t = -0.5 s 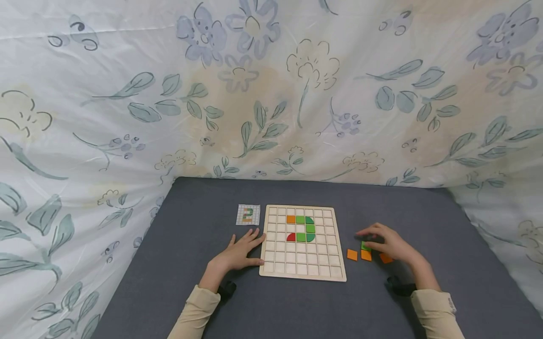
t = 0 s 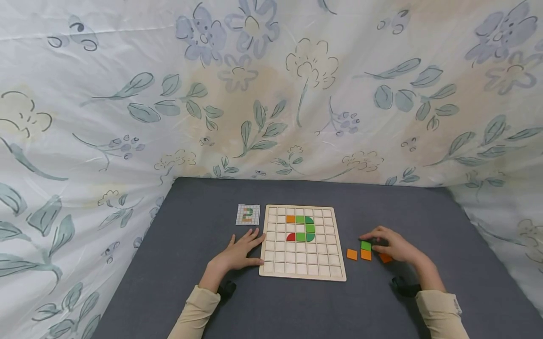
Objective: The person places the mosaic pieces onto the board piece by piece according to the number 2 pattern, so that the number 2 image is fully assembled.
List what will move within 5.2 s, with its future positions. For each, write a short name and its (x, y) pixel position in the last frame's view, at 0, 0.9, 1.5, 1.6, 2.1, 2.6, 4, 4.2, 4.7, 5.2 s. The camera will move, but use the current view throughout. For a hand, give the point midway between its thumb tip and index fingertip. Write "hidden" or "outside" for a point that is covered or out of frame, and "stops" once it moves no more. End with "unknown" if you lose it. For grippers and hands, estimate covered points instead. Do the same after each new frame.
light green square tile: (366, 246) (365, 245) (364, 244) (364, 245) (360, 242) (346, 238) (305, 240) (301, 241) (292, 244) (290, 245)
right hand: (369, 244) (368, 246) (368, 247) (368, 247) (365, 243) (351, 239) (310, 242) (305, 243) (297, 247) (294, 249)

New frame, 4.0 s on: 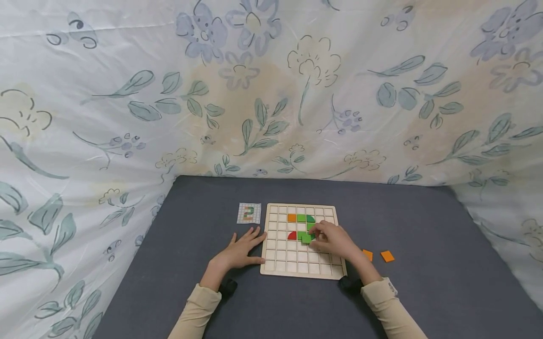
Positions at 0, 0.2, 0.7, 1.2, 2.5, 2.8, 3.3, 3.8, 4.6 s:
light green square tile: (306, 239) (303, 240) (293, 243) stops
right hand: (311, 241) (307, 242) (298, 246) (295, 248) (303, 246) (310, 244) (323, 242) (336, 242) (350, 246)

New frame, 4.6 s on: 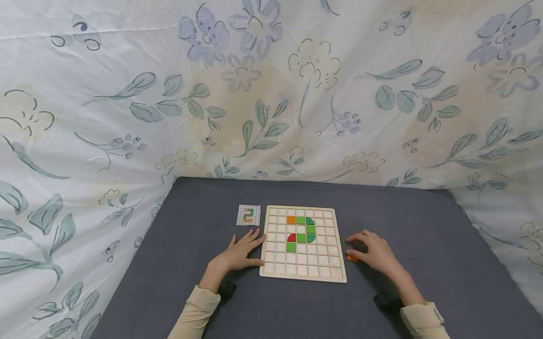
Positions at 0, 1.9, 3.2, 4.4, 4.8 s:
orange square tile: (352, 257) (352, 250) (324, 244) (300, 251) (294, 254)
right hand: (349, 248) (358, 254) (330, 248) (305, 254) (298, 258)

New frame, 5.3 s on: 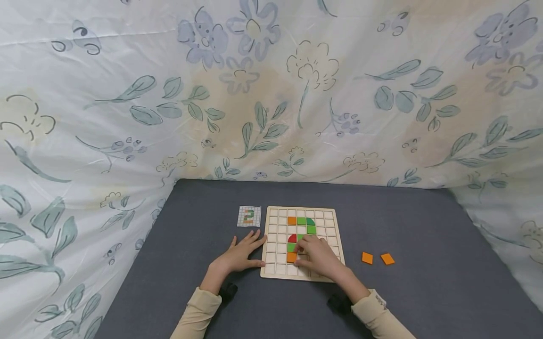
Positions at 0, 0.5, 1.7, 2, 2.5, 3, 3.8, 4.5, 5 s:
right hand: (296, 261) (296, 261) (305, 258) (312, 255) (325, 252) (339, 250) (358, 250) (371, 258) (372, 262)

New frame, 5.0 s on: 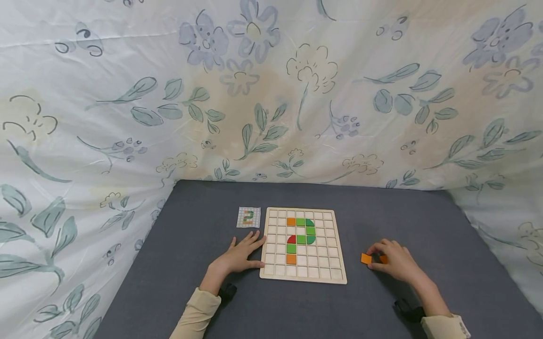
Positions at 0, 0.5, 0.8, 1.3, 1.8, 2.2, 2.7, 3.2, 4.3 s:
orange square tile: (367, 259) (366, 258) (363, 257) (352, 255) (341, 255) (334, 254) (325, 256) (316, 256) (303, 259)
right hand: (371, 263) (371, 263) (367, 260) (357, 259) (346, 258) (337, 258) (328, 259) (319, 259) (306, 263)

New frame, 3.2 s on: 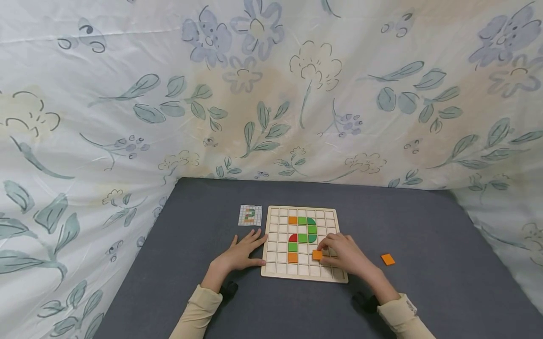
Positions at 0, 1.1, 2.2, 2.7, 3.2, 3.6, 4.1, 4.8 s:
orange square tile: (317, 255) (304, 258) stops
right hand: (321, 258) (307, 262) (314, 260) (325, 259) (337, 257) (348, 256) (362, 256) (379, 258)

